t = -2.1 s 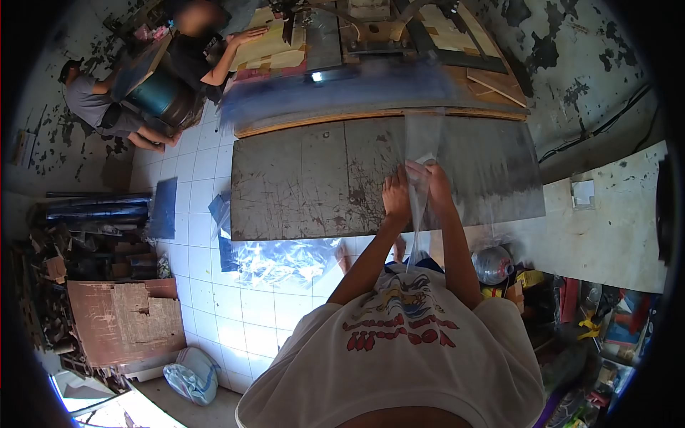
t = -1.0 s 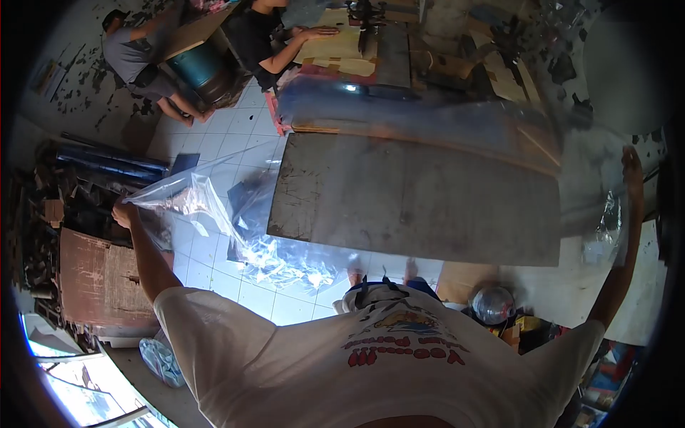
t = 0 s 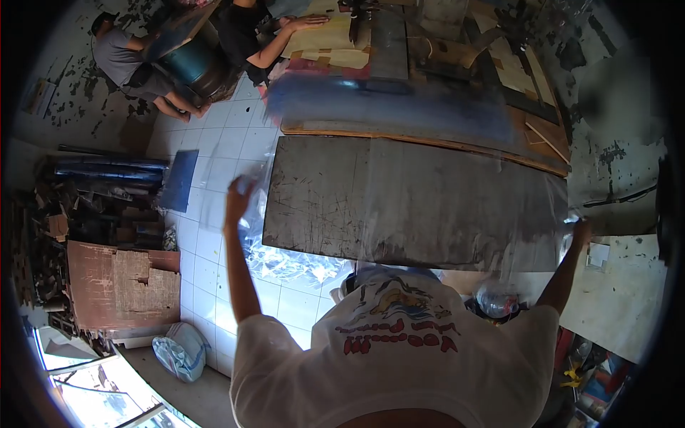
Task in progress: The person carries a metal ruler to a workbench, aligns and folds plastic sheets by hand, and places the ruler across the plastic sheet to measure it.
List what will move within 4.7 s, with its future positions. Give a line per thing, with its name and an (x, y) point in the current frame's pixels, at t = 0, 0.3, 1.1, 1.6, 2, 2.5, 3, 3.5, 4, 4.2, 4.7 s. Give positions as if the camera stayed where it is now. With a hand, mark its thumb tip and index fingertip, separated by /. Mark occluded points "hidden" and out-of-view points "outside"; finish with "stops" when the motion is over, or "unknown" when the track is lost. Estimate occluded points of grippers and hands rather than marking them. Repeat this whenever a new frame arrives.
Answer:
clear plastic sheet: (407, 209) (402, 207) (392, 215) (397, 217) (404, 220) (410, 218) (412, 215) (410, 213) (412, 211) (416, 214) (424, 214)
left hand: (254, 183)/(240, 176) (342, 207)/(312, 194) (362, 209)/(341, 196) (368, 206)/(349, 194) (372, 201)/(361, 196) (373, 191)/(366, 188) (375, 182)/(367, 185) (377, 175)/(365, 171) (374, 170)/(369, 167) (378, 168)/(368, 168) (380, 167)/(372, 167)
right hand: (580, 217)/(585, 216) (464, 199)/(468, 192) (368, 186)/(381, 186) (390, 180)/(394, 190) (400, 181)/(399, 190) (408, 187)/(405, 192) (406, 187)/(404, 192) (389, 182)/(396, 188) (392, 183)/(395, 186) (396, 183)/(395, 184) (414, 194)/(408, 189)

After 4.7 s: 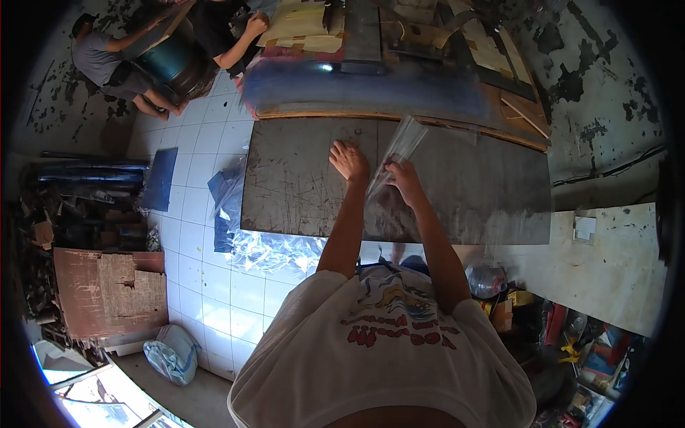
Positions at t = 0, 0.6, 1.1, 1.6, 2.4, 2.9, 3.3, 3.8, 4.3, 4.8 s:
clear plastic sheet: (401, 187) (425, 185) (454, 204) (480, 243) (403, 181) (466, 174) (416, 203) (406, 192) (413, 186) (400, 192)
left hand: (355, 143)/(346, 144) (357, 152)/(349, 153) (327, 185)/(302, 177) (280, 219)/(249, 231) (129, 256)/(133, 258) (258, 250)/(285, 240) (162, 248)/(167, 237) (276, 209)/(261, 194) (288, 180)/(269, 164) (313, 186)/(303, 192)
right hand: (389, 165)/(383, 162) (410, 169)/(411, 165) (549, 185)/(544, 175) (607, 165)/(600, 151) (646, 132)/(635, 117) (649, 157)/(647, 150) (630, 127)/(627, 118) (591, 185)/(590, 175) (550, 208)/(551, 199) (504, 200)/(515, 196)

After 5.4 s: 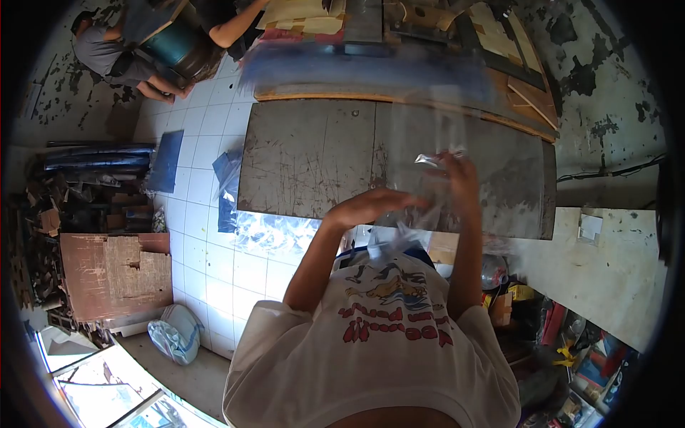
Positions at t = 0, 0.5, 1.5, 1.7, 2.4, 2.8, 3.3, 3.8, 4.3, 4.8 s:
clear plastic sheet: (428, 177) (478, 184) (424, 179) (427, 184) (418, 172) (416, 176) (429, 185) (430, 178) (440, 180) (442, 178)
left hand: (406, 205)/(417, 195) (252, 221)/(269, 221) (342, 170)/(311, 163) (335, 168)/(324, 170) (372, 150)/(379, 148) (403, 167)/(395, 167) (425, 188)/(422, 166) (360, 178)/(354, 170) (368, 176)/(359, 171) (357, 185)/(353, 181)
right hand: (449, 153)/(441, 153) (585, 77)/(576, 71) (597, 208)/(585, 208) (570, 220)/(569, 217) (459, 152)/(451, 150) (420, 160)/(415, 152) (435, 159)/(438, 154) (495, 158)/(490, 159) (502, 160)/(496, 160) (510, 156)/(503, 154)

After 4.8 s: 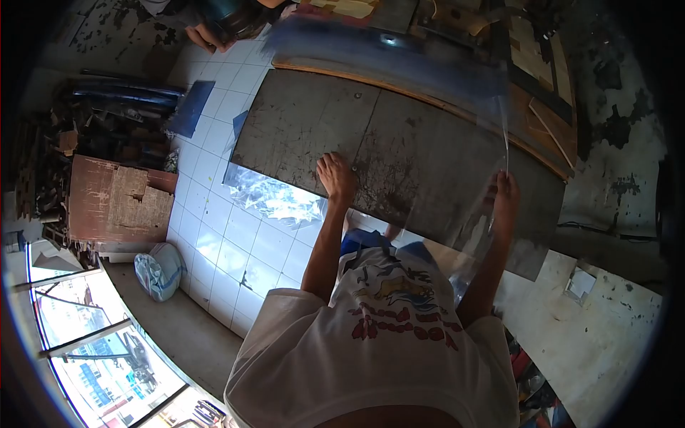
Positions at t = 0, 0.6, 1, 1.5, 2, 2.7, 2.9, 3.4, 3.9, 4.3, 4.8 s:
clear plastic sheet: (423, 177) (369, 166) (381, 159) (375, 162) (436, 178) (480, 193) (488, 188) (463, 182) (440, 178) (427, 170) (406, 162)
long metal ruler: (426, 90) (426, 90) (426, 90) (426, 90) (426, 90) (426, 90) (426, 90) (426, 90) (426, 90) (426, 90) (400, 84)
left hand: (340, 163)/(336, 158) (152, 108)/(144, 111) (300, 139)/(279, 125) (294, 126)/(275, 112) (375, 155)/(369, 133) (364, 150)/(356, 132) (416, 165)/(408, 144) (421, 165)/(412, 143) (403, 150)/(393, 132) (471, 150)/(463, 124) (467, 149)/(454, 125)
right hand: (502, 173)/(497, 170) (626, 220)/(627, 212) (590, 264)/(594, 258) (567, 250)/(572, 248) (554, 234)/(554, 237) (552, 226)/(553, 231) (555, 222)/(566, 221) (551, 193)/(564, 192) (547, 190)/(558, 185) (512, 144)/(520, 133) (515, 131)/(521, 123)

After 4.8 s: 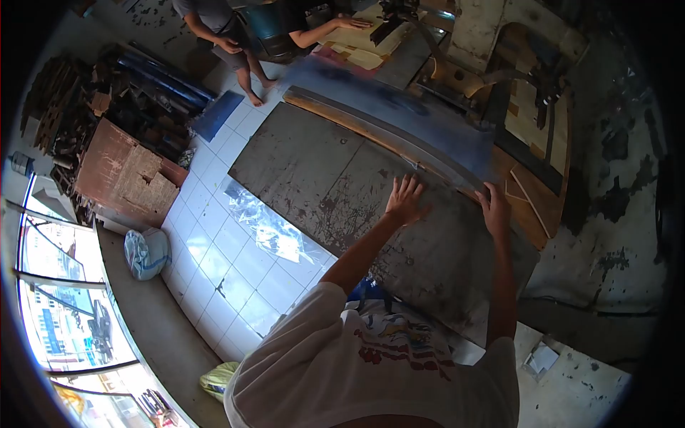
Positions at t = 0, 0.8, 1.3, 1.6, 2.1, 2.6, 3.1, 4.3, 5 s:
clear plastic sheet: (369, 209) (355, 205) (373, 209) (373, 203) (404, 229) (421, 239) (422, 239) (393, 226) (380, 220)
long metal ruler: (398, 138) (387, 109) hidden hidden hidden hidden hidden hidden hidden
left hand: (430, 206)/(424, 182) (430, 207)/(427, 177) (430, 202)/(429, 176) (442, 205)/(436, 179) (436, 210)/(434, 185) (429, 208)/(427, 183) (429, 213)/(427, 187) (451, 236)/(455, 210) (381, 208)/(372, 189)
right hand: (479, 193)/(487, 185) (367, 111)/(378, 100) (422, 203)/(421, 195) (482, 236)/(494, 225) (446, 211)/(455, 197) (522, 264)/(533, 270) (517, 286)/(521, 294) (516, 299)/(513, 308) (519, 293)/(517, 303)

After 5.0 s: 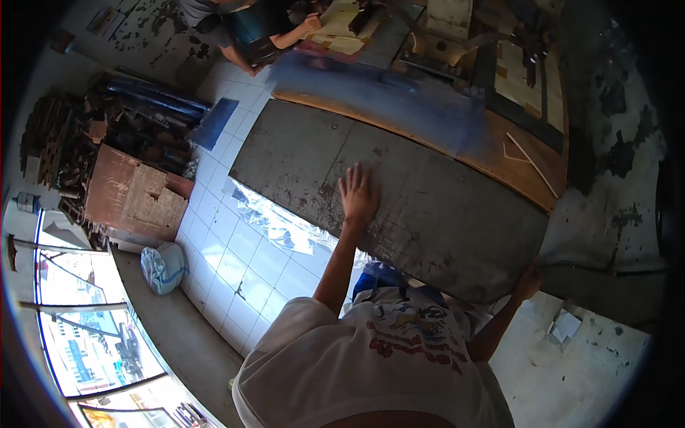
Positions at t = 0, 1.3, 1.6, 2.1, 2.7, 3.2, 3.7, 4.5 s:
clear plastic sheet: (380, 198) (341, 188) (340, 187) (340, 174) (358, 187) (415, 210) (401, 207) (408, 214)
left hand: (378, 185)/(367, 168) (236, 185)/(226, 178) (228, 177)/(224, 171) (244, 175)/(228, 172) (390, 206)/(389, 180) (405, 183)/(404, 163) (422, 223)/(418, 198) (300, 226)/(297, 211)
right hand: (533, 259)/(532, 269) (533, 273)/(536, 278) (532, 273)/(535, 277) (518, 273)/(527, 280) (519, 279)/(526, 289) (524, 281)/(522, 288) (526, 279)/(521, 277) (523, 276)/(528, 278)

